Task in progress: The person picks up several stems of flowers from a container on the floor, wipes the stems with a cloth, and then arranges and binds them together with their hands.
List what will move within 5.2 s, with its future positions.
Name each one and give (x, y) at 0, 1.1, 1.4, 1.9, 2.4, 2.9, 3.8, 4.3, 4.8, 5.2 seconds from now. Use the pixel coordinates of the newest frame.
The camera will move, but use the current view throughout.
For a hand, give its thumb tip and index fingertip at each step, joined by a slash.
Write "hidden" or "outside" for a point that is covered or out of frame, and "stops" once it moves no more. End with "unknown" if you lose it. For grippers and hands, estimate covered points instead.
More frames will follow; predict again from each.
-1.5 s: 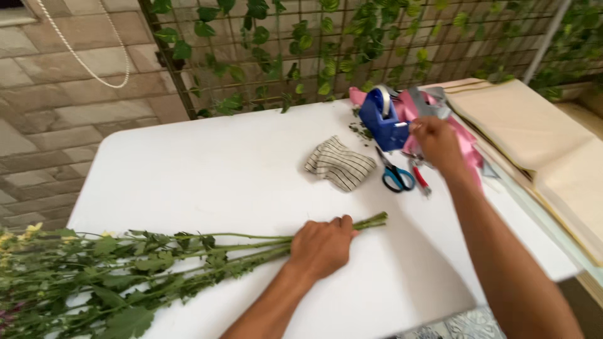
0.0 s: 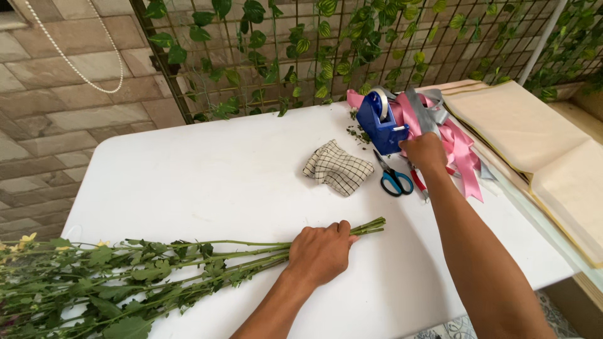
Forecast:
bunch of flower stems: (165, 273) (155, 280) (156, 279) (153, 280) (149, 282) (156, 276) (162, 281) (165, 282) stops
strip of clear tape: (400, 130) (355, 239) (354, 238) (354, 233) (359, 237) (360, 243) (368, 247) (370, 243) (373, 239) (370, 234)
left hand: (353, 237)/(338, 240) (351, 237)/(346, 221) (355, 238)/(347, 220) (348, 240)/(348, 225) (350, 241)/(354, 230) (350, 238)/(352, 226) (359, 252)/(355, 253) (371, 250)/(357, 259) (375, 257)/(357, 257) (373, 258)/(359, 252)
right hand: (402, 147)/(413, 155) (360, 241)/(358, 251) (359, 239)/(363, 255) (356, 228)/(362, 254) (358, 231)/(366, 255) (362, 257)/(368, 263) (368, 246)/(370, 254) (373, 245)/(366, 240) (378, 226)/(375, 235) (379, 219)/(365, 219)

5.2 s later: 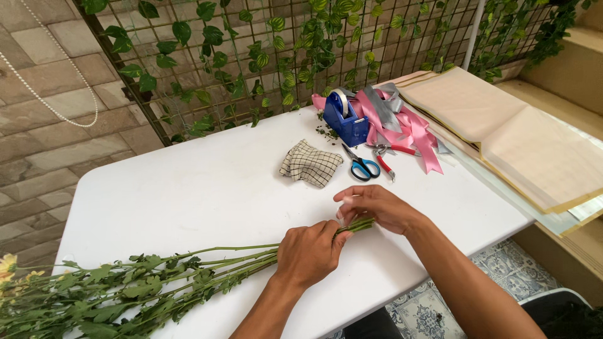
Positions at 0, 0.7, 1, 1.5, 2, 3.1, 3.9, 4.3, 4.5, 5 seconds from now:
strip of clear tape: (341, 214) (341, 220) (342, 225) (342, 231) (343, 229) (340, 228) hidden hidden hidden hidden
left hand: (346, 233)/(334, 232) (344, 234)/(332, 241) (343, 234)/(333, 240) (340, 232)/(338, 237) (335, 230)/(339, 230) (336, 224)/(336, 230) (335, 226)/(336, 234) (333, 229)/(335, 238) stops
right hand: (346, 198)/(336, 202) (340, 214)/(338, 199) (343, 218)/(343, 205) (350, 235)/(349, 229) (352, 236)/(353, 237) (347, 227)/(349, 227) (346, 235)/(351, 238) (344, 226)/(345, 218) (340, 232)/(342, 228) (339, 237)/(342, 225)

